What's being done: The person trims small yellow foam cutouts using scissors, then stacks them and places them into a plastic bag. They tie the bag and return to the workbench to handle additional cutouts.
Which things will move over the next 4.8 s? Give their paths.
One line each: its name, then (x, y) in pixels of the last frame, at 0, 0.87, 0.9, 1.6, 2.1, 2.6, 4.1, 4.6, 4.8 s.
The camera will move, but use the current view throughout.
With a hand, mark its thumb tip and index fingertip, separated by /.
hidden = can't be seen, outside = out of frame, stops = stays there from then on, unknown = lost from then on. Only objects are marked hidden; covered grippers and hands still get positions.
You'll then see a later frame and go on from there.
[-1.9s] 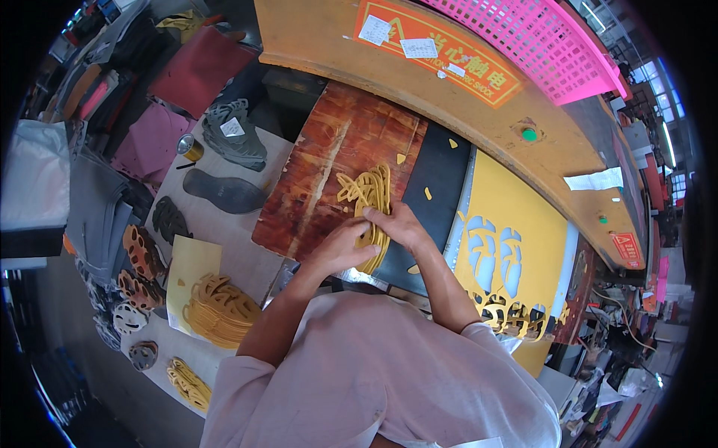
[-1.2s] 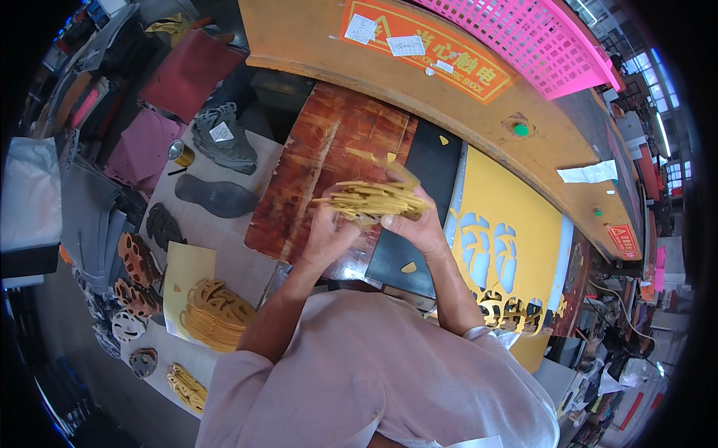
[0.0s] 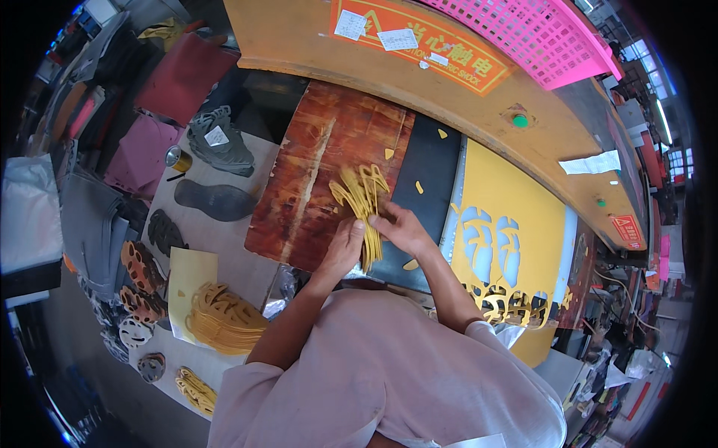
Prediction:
small bunch of yellow foam cutouts: (365, 211) (378, 202) (378, 202) (382, 203) (384, 202) (391, 191) (237, 276) hidden hidden
left hand: (361, 222)/(366, 218) (375, 212)/(378, 199) (375, 212)/(378, 199) (380, 214)/(380, 200) (381, 214)/(382, 202) (393, 207)/(397, 209) (231, 343)/(242, 340) (219, 334)/(235, 329) (236, 324)/(226, 323)
right hand: (371, 219)/(380, 198) (381, 236)/(383, 202) (381, 236)/(384, 201) (381, 234)/(384, 204) (381, 235)/(386, 206) (384, 223)/(392, 203) (241, 294)/(245, 271) (239, 309)/(242, 282) (239, 303)/(242, 280)

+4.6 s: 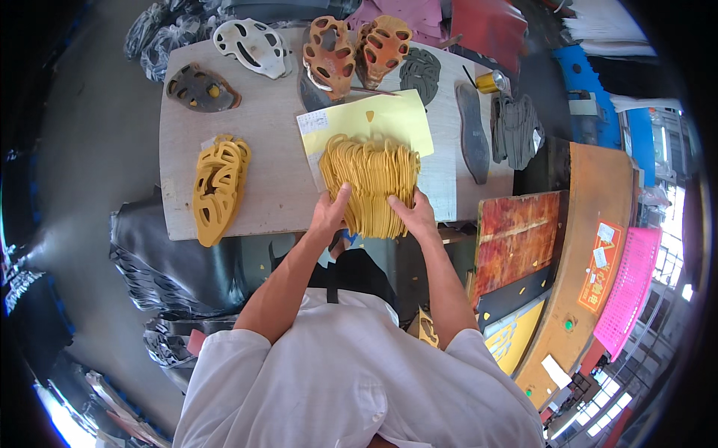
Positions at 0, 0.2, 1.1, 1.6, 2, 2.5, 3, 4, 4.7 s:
large stack of yellow foam cutouts: (370, 185) (387, 184) (361, 170) (360, 177) stops
clear plastic bag: hidden hidden hidden hidden hidden hidden hidden (425, 338) (379, 279)
left hand: (351, 187)/(348, 196) (385, 207)/(359, 186) (372, 196)/(358, 185) (398, 97)/(383, 102) outside unknown
right hand: (393, 199)/(409, 186) (402, 198)/(412, 186) (379, 183)/(395, 166) (412, 195)/(418, 183) (387, 264)/(390, 256) (370, 267)/(374, 258) (390, 293)/(391, 273) (443, 306)/(434, 295) (423, 282)/(416, 280)

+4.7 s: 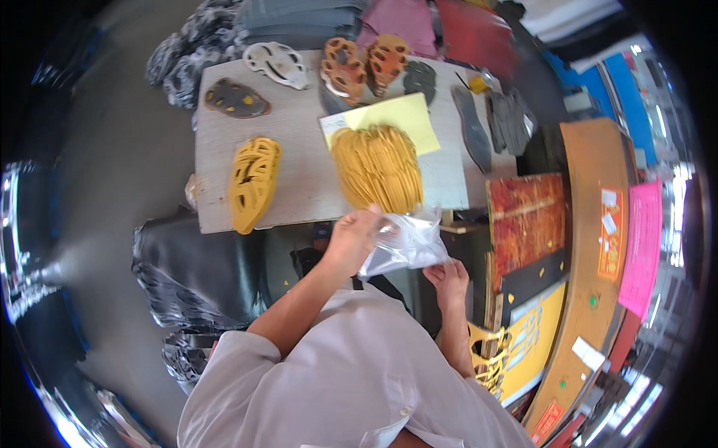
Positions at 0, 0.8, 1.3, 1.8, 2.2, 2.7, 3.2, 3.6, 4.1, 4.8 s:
stack of yellow foam cutouts: (254, 183) (254, 183) (254, 183) (254, 183) (254, 183) (256, 175) (246, 174) (240, 176) (263, 138) (294, 133)
clear plastic bag: (404, 243) (394, 288) (337, 283) (276, 269) (268, 253) (270, 240) (261, 245) (262, 244) (241, 245) (229, 215)
left hand: (376, 212)/(385, 228) (358, 264)/(361, 261) (276, 277)/(271, 265) (227, 279)/(223, 270) (222, 274)/(227, 265) (255, 219)/(256, 208) (249, 221)/(251, 214) (244, 223)/(248, 219) (190, 249)/(193, 246) (201, 232)/(201, 226)
right hand: (445, 258)/(438, 257) (421, 265)/(416, 257) (383, 285)/(367, 273) (318, 235)/(308, 240) (314, 222)/(312, 209) (274, 184)/(277, 187) (248, 193)/(259, 187) (253, 193)/(253, 194) (277, 152)/(271, 147) (235, 203)/(236, 205)

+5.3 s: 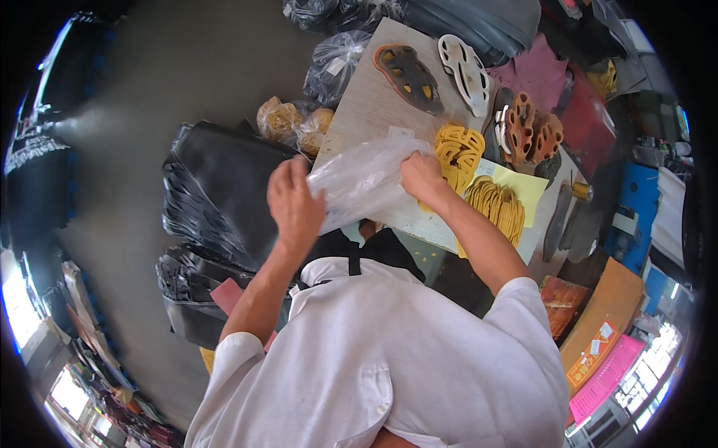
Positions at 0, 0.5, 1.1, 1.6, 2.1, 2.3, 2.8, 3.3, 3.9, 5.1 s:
stack of yellow foam cutouts: (457, 157) (457, 157) (457, 157) (457, 157) (450, 166) (447, 165) (454, 163) (430, 177) (388, 173) (399, 176)
clear plastic bag: (361, 179) (369, 162) (370, 167) (372, 172) (360, 169) (360, 169) (360, 169) (360, 169) (360, 169) (383, 171)
left hand: (320, 194)/(308, 169) (358, 203)/(358, 153) (357, 200)/(341, 161) (370, 205)/(371, 191) (435, 192)/(420, 196) (437, 185)/(425, 193) (459, 185)/(443, 190) (417, 219)/(390, 191) (363, 197)/(352, 185) (339, 180)/(338, 182)
right hand: (407, 176)/(407, 172) (407, 171)/(399, 167) (407, 168)/(400, 158) (402, 154)/(385, 140) (456, 187)/(452, 193) (450, 188)/(440, 191) (479, 183)/(452, 182) (480, 167)/(450, 149) (431, 170)/(411, 156) (436, 184)/(425, 163)

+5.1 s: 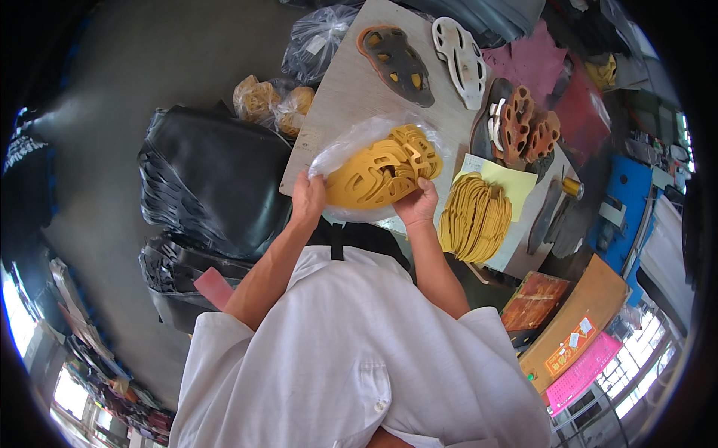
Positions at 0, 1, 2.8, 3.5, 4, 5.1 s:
large stack of yellow foam cutouts: (476, 217) (476, 217) (476, 217) (476, 217) (473, 216) (496, 228)
stack of yellow foam cutouts: (381, 170) (377, 173) (369, 161) (365, 166) stops
left hand: (317, 174)/(316, 174) (382, 117)/(385, 111) (342, 202)/(343, 194) (401, 231)/(395, 225) (450, 220)/(438, 223) (471, 241)/(470, 201)
right hand: (421, 182)/(410, 157) (397, 179)/(399, 173) (370, 188)/(375, 180) (433, 265)/(435, 262) (485, 228)/(491, 220) (488, 244)/(502, 228)

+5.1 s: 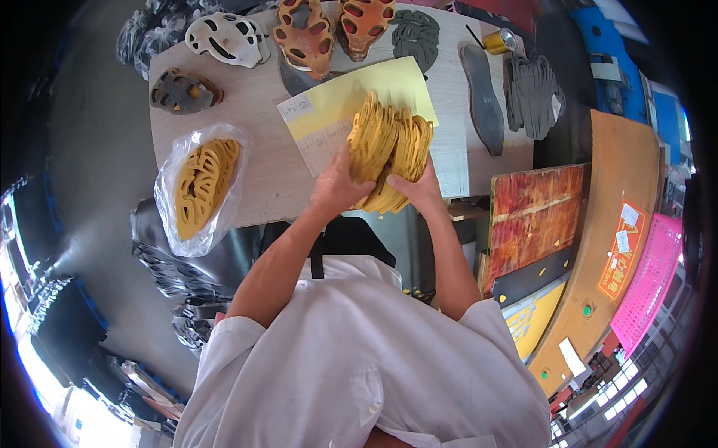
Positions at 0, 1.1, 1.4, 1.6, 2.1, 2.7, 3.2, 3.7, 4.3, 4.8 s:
large stack of yellow foam cutouts: (387, 151) (342, 139) (342, 139) (342, 139) (342, 139) (342, 139) (342, 139) (342, 139) (378, 140) (386, 158)
thick bunch of yellow foam cutouts: hidden (247, 200) (184, 209) (193, 196) (195, 193) (204, 195) (212, 195) (201, 194) stops
left hand: (369, 184)/(341, 142) (242, 248)/(251, 208) (178, 241)/(183, 207) (185, 224)/(183, 202) (181, 216)/(180, 202) (179, 179)/(195, 183) (185, 175)/(197, 182) (210, 209)/(212, 199) (388, 198)/(373, 160) (362, 178)/(342, 157)
right hand: (392, 176)/(412, 146) (284, 204)/(277, 168) (203, 193)/(207, 174) (212, 187)/(227, 185) (252, 182)/(260, 190) (221, 215)/(216, 215) (217, 202)/(219, 193) (310, 181)/(307, 173) (381, 159)/(387, 148) (393, 167)/(400, 154)

